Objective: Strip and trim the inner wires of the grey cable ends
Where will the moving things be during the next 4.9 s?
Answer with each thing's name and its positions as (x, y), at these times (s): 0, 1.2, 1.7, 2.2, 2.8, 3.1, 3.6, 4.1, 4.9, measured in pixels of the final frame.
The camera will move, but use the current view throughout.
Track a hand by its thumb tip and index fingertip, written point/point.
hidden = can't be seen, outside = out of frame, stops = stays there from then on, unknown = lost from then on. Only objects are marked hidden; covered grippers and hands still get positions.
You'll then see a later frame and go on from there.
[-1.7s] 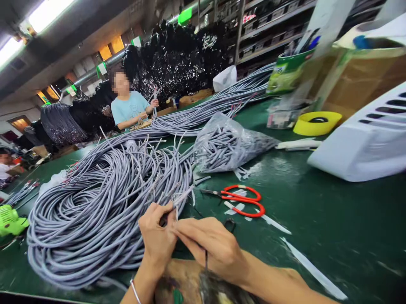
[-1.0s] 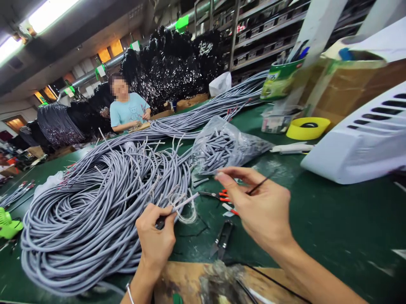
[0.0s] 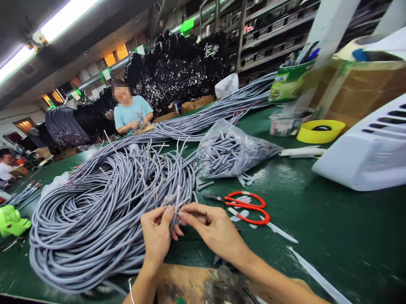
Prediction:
grey cable with stripped end: (174, 216) (171, 208) (175, 208) (180, 209) (181, 208) (184, 205) (184, 210) (173, 207) (173, 209)
thin black pick tool: (206, 220) (220, 200) hidden hidden hidden hidden hidden (208, 202) (199, 215)
left hand: (175, 204)/(183, 218) (171, 207)/(170, 195) (178, 212)/(179, 206) (181, 213)/(185, 213) (182, 213)/(183, 209) (181, 211)/(183, 205) (178, 208)/(183, 213) (172, 205)/(173, 214) (167, 200)/(167, 205)
right hand: (179, 212)/(176, 217) (192, 193)/(191, 196) (192, 204)/(190, 208) (188, 204)/(186, 212) (183, 205)/(188, 216) (186, 202)/(190, 213) (195, 195)/(198, 203) (190, 201)/(197, 192) (178, 211)/(179, 217)

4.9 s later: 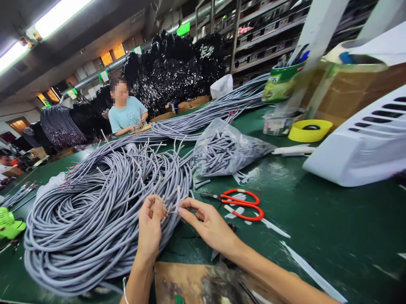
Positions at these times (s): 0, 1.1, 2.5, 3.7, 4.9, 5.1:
grey cable with stripped end: (171, 208) (172, 210) (181, 205) (171, 206) (177, 209) (178, 211)
thin black pick tool: (196, 214) hidden hidden (204, 221) hidden hidden
left hand: (165, 199)/(165, 204) (183, 210)/(182, 205) (183, 207)/(184, 206) (170, 204)/(178, 208) (177, 213)/(181, 206) (180, 213)/(186, 211)
right hand: (175, 209)/(177, 215) (176, 211)/(181, 221) (184, 198)/(184, 201) (183, 207)/(189, 228) (191, 201)/(198, 223) (199, 193)/(197, 204)

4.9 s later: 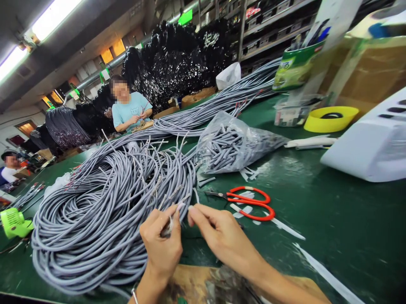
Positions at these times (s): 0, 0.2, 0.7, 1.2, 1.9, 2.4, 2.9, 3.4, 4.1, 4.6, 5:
grey cable with stripped end: (176, 210) (178, 212) (184, 222) (182, 214) (181, 213) (183, 218) (162, 205) (186, 217) (168, 200) (164, 202) (174, 210)
small black thread snips: (227, 250) (227, 250) (227, 250) (227, 250) (227, 250) (227, 250) (227, 250) (227, 250) (228, 249) (194, 205) (202, 212)
thin black pick tool: hidden hidden (202, 200) (211, 219) (212, 190) (214, 186) (213, 200) (212, 207) (201, 219) (203, 226) (203, 226)
left hand: (177, 214)/(182, 206) (180, 214)/(186, 211) (186, 219)/(192, 226) (180, 211)/(184, 215) (179, 212)/(182, 221) (180, 215)/(186, 215) (162, 208)/(165, 196) (181, 221)/(192, 217) (169, 204)/(171, 196) (164, 204)/(166, 195) (170, 215)/(173, 210)
right hand: (191, 202)/(199, 225) (198, 194)/(197, 205) (189, 217)/(198, 220) (187, 207)/(193, 219) (194, 196)/(195, 204) (198, 191)/(201, 198) (185, 199)/(180, 196) (190, 202)/(190, 215) (231, 235)/(216, 232) (194, 200)/(185, 205) (180, 208)/(182, 214)

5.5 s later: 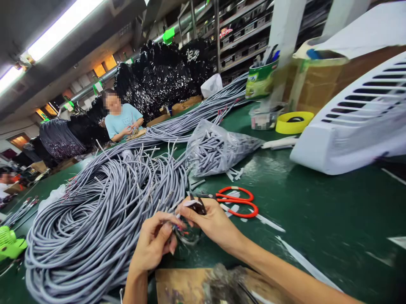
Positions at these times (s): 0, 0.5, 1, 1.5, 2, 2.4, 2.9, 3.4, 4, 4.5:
grey cable with stripped end: (175, 221) (160, 227) (166, 227) (167, 212) (165, 212) (165, 213) (163, 211) (154, 216) (159, 211) (157, 214)
red-handled scissors: (233, 200) (233, 200) (233, 200) (233, 200) (233, 200) (233, 200) (233, 200) (215, 190) (182, 222) (181, 220)
small black thread snips: (195, 206) (187, 215) (187, 226) (193, 217) (189, 214) (188, 213) (195, 225) (222, 250) stops
left hand: (174, 224)/(182, 229) (160, 237)/(166, 253) (168, 234)/(176, 258) (168, 214)/(171, 207) (156, 205)/(167, 214) (163, 207)/(170, 214) (173, 214)/(165, 208) (158, 213)/(156, 214) (153, 216)/(164, 221) (153, 215)/(164, 219)
right hand: (174, 206)/(184, 218) (173, 209)/(172, 215) (173, 226)/(172, 237) (172, 221)/(176, 215) (172, 209)/(171, 219) (171, 212)/(174, 223) (197, 224)/(191, 211) (212, 191)/(210, 191) (176, 215)/(179, 215) (174, 215)/(180, 216)

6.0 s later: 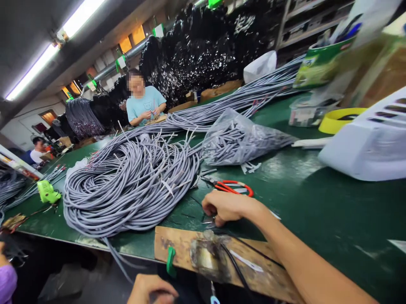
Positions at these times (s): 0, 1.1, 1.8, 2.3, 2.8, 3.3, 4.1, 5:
grey cable with stripped end: (166, 187) (169, 192) (182, 196) (167, 183) (169, 186) (174, 188) stops
thin black pick tool: (198, 203) (198, 203) (203, 188) (186, 158) (187, 194) (185, 199) (190, 197) (185, 199)
left hand: (173, 293)/(178, 295) (164, 191)/(168, 189) (173, 194)/(182, 197) (161, 183)/(164, 177) (161, 185)/(166, 179) (165, 186)/(173, 182) (166, 189)/(169, 185) (167, 188)/(172, 188)
right hand: (221, 220)/(212, 219) (214, 178)/(207, 179) (175, 185)/(180, 189) (173, 160)/(177, 165) (170, 182)/(174, 195) stops

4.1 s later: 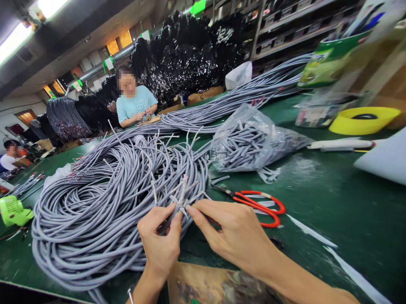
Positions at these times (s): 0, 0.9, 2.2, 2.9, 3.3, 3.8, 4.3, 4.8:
grey cable with stripped end: (180, 205) (180, 206) (178, 206) (181, 206) (182, 207) (182, 206) (182, 205) (177, 195)
thin black pick tool: (213, 223) (204, 225) (210, 218) (213, 216) (213, 217) (208, 222) (213, 237) (214, 210)
left hand: (179, 213)/(181, 206) (178, 210)/(185, 209) (177, 210)/(179, 204) (178, 209)/(180, 205) (179, 210)/(182, 206) (179, 212)/(184, 208) (179, 205)/(185, 204) (170, 197)/(179, 196)
right hand: (190, 206)/(195, 222) (188, 207)/(191, 222) (192, 204)/(199, 218) (192, 204)/(202, 222) (194, 205)/(205, 223) (188, 208)/(193, 225) (187, 231)/(192, 248) (192, 197)/(204, 221)

